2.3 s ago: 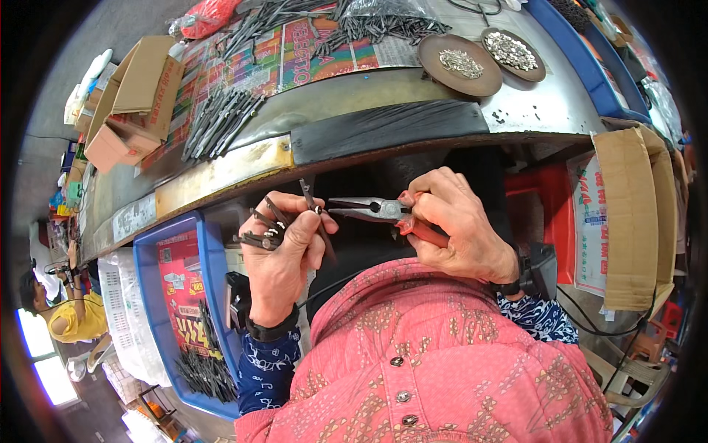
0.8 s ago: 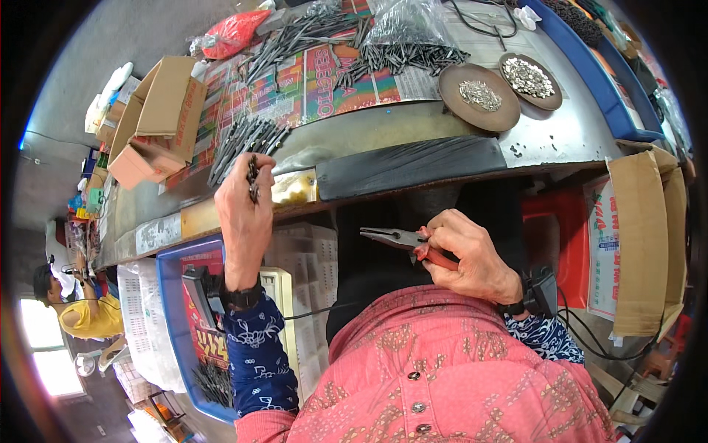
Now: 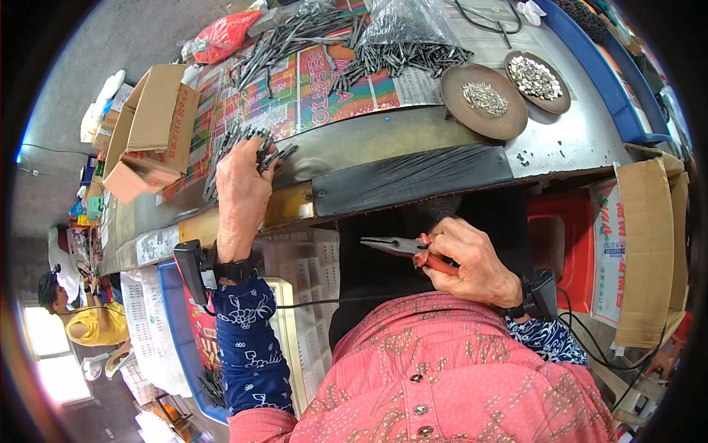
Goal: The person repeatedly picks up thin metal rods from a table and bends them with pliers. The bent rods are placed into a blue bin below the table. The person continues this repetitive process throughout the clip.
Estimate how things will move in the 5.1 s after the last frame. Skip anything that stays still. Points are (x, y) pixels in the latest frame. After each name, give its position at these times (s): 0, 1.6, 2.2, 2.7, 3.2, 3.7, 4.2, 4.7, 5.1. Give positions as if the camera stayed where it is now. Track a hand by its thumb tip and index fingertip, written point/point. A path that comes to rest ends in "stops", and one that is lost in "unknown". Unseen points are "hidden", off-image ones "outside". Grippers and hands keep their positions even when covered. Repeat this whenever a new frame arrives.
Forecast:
red-handled needle-nose pliers: (410, 247) (414, 259) (414, 265) (415, 270) (413, 274) (411, 267) (413, 278) (414, 252) (414, 246)
bunch of thin dark metal rods: (264, 156) (290, 272) (295, 281) (304, 280) (311, 286) (308, 279) (328, 304) (272, 219) (268, 176)
left hand: (270, 157)/(264, 149) (316, 254)/(321, 245) (331, 267)/(333, 257) (334, 272)/(336, 268) (349, 267)/(343, 260) (337, 267)/(337, 265) (355, 277)/(353, 267) (287, 199)/(280, 192) (272, 167)/(268, 155)
right hand: (430, 264)/(430, 255) (433, 270)/(438, 262) (432, 277)/(440, 270) (436, 279)/(443, 276) (434, 296)/(424, 284) (430, 274)/(434, 268) (436, 301)/(435, 292) (435, 276)/(437, 266) (435, 266)/(438, 260)

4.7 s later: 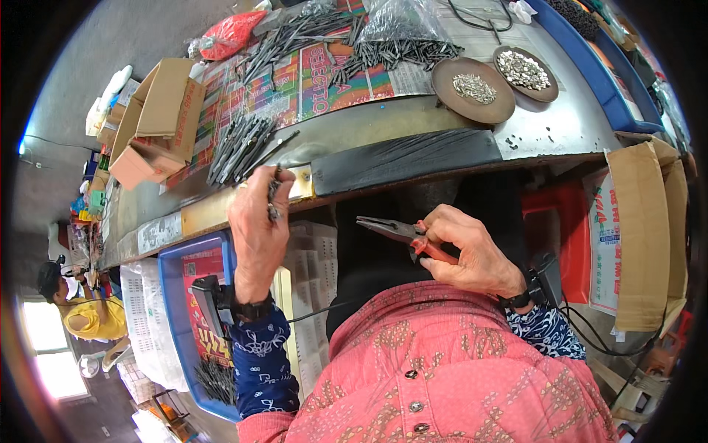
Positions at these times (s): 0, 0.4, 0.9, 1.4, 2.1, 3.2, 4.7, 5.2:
red-handled needle-nose pliers: (409, 234) (409, 229) (409, 228) (408, 234) (411, 253) (409, 254) (384, 250) (384, 250)
bunch of thin dark metal rods: (273, 199) (271, 162) (275, 151) (294, 230) (300, 254) (311, 260) (231, 324) (233, 324)
left hand: (288, 180)/(281, 174) (274, 154)/(271, 143) (266, 153)/(266, 140) (327, 221)/(326, 215) (331, 253)/(330, 244) (349, 261)/(338, 249) (235, 324)/(225, 319) (247, 336)/(235, 328)
right hand: (430, 258)/(432, 248) (430, 249)/(433, 243) (429, 249)/(432, 241) (426, 247)/(430, 237) (430, 262)/(436, 256) (427, 264)/(430, 258) (410, 273)/(405, 260) (409, 271)/(408, 258)

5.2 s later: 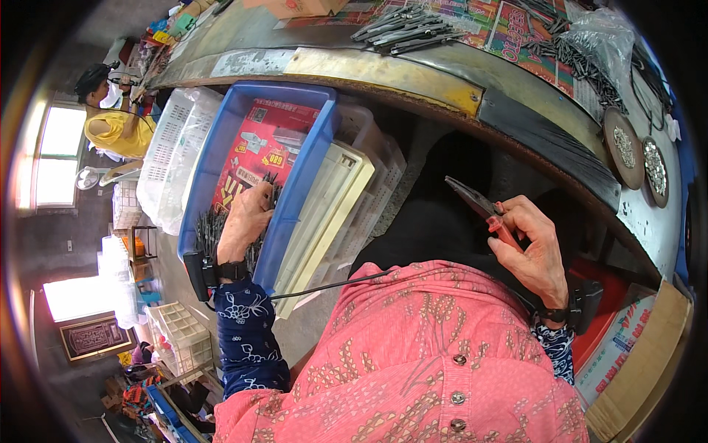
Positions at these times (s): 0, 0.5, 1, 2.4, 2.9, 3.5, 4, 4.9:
red-handled needle-nose pliers: (487, 209) (500, 199) (518, 204) (527, 197) (535, 203) (520, 224) (521, 212) (519, 225)
bunch of thin dark metal rods: hidden hidden hidden (468, 51) (484, 161) (478, 195) (475, 184) (493, 174)
left hand: (277, 209)/(269, 195) (304, 136)/(303, 122) (425, 45)/(423, 36) (459, 59)/(462, 49) (485, 140)/(487, 140) (482, 181)/(479, 175) (475, 167)/(474, 167) (485, 176)/(486, 165)
right hand: (495, 244)/(502, 231) (506, 236)/(513, 222) (518, 235)/(531, 225) (526, 229)/(540, 221) (536, 229)/(551, 222) (524, 248)/(534, 242) (520, 240)/(533, 231) (519, 262)/(531, 250)

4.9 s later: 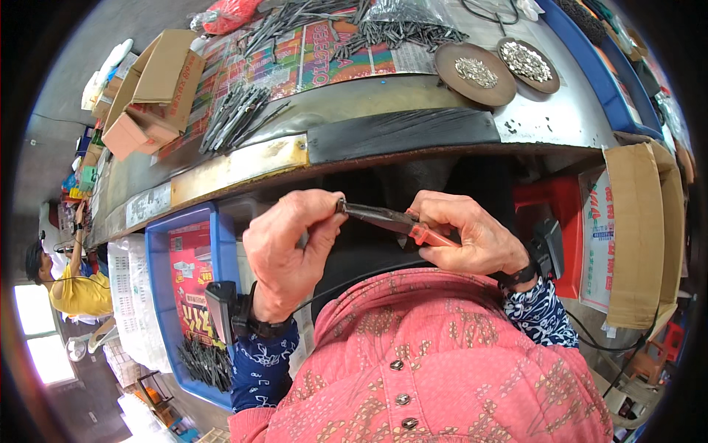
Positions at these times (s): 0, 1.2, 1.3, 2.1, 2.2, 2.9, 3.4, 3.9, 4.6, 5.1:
red-handled needle-nose pliers: (405, 224) (398, 184) (397, 187) (400, 202) (400, 204) (398, 211) (401, 198) (400, 197) (401, 207) (403, 216)
bunch of thin dark metal rods: (341, 206) (299, 131) (310, 146) (327, 205) (328, 207) (338, 209) (258, 127) (267, 152) (288, 200) (293, 211)
left hand: (337, 212)/(328, 205) (300, 139)/(306, 130) (307, 150)/(319, 141) (318, 192)/(322, 186) (321, 192)/(324, 190) (336, 202)/(335, 191) (261, 136)/(257, 131) (273, 115)/(265, 110) (312, 194)/(323, 195) (329, 211)/(332, 208)
right hand: (426, 254)/(429, 237) (416, 203)/(421, 190) (416, 205)/(420, 189) (423, 222)/(429, 209) (424, 224)/(430, 212) (416, 232)/(416, 220) (421, 218)/(426, 207) (415, 213)/(421, 203) (423, 224)/(429, 212) (423, 228)/(429, 223)

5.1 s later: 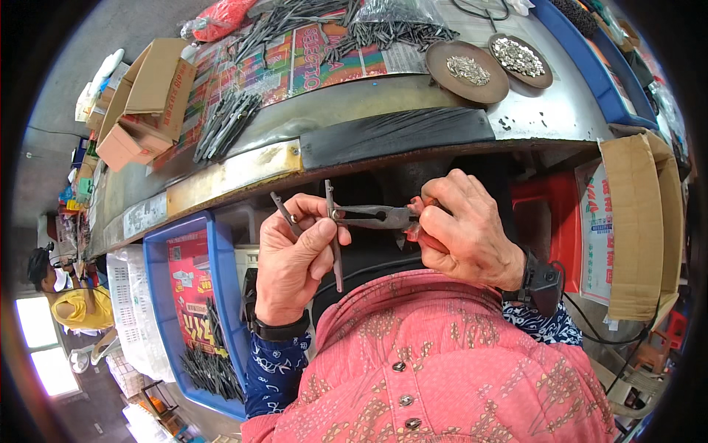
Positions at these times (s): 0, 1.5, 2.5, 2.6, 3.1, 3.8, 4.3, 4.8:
red-handled needle-nose pliers: (399, 218) (396, 230) (399, 210) (398, 207) (392, 206) (393, 205) (399, 203) (394, 217)
bunch of thin dark metal rods: (289, 218) (296, 239) (257, 178) (232, 160) (225, 124) (254, 128) (266, 199) (275, 215)
left hand: (324, 216)/(327, 213) (335, 230)/(332, 226) (269, 170)/(288, 172) (247, 151)/(262, 159) (235, 122)/(227, 115) (257, 128)/(252, 118) (309, 191)/(313, 184) (312, 209)/(318, 211)
right hand: (420, 229)/(425, 224) (419, 249)/(416, 238) (419, 223)/(420, 218) (420, 222)/(421, 217) (415, 223)/(417, 211) (413, 222)/(419, 215) (422, 218)/(425, 205) (415, 229)/(424, 223)

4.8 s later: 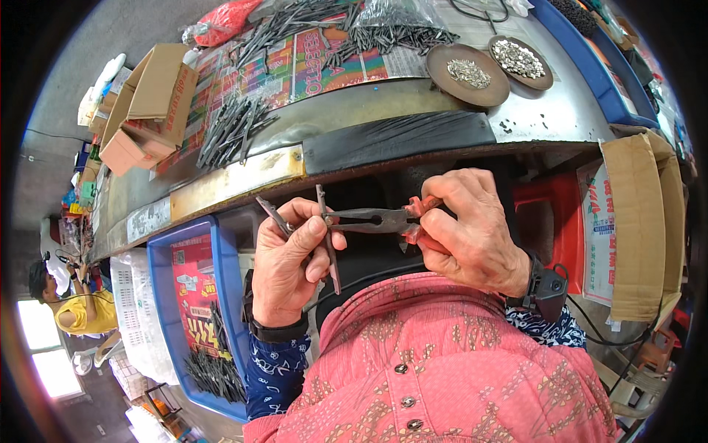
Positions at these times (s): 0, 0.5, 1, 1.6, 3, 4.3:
red-handled needle-nose pliers: (396, 221) (393, 230) (393, 224) (402, 242) (398, 212) (399, 213)
bunch of thin dark metal rods: (279, 220) (284, 241) (283, 226) (310, 260) hidden (279, 212)
left hand: (315, 214)/(321, 216) (328, 221)/(324, 214) (318, 217)/(321, 216) (344, 236)/(339, 225) (250, 122)/(236, 117) (319, 203)/(321, 198)
right hand: (418, 233)/(426, 227) (416, 255)/(409, 240) (411, 231)/(421, 226) (428, 265)/(422, 253) (422, 235)/(424, 223) (419, 226)/(426, 216)

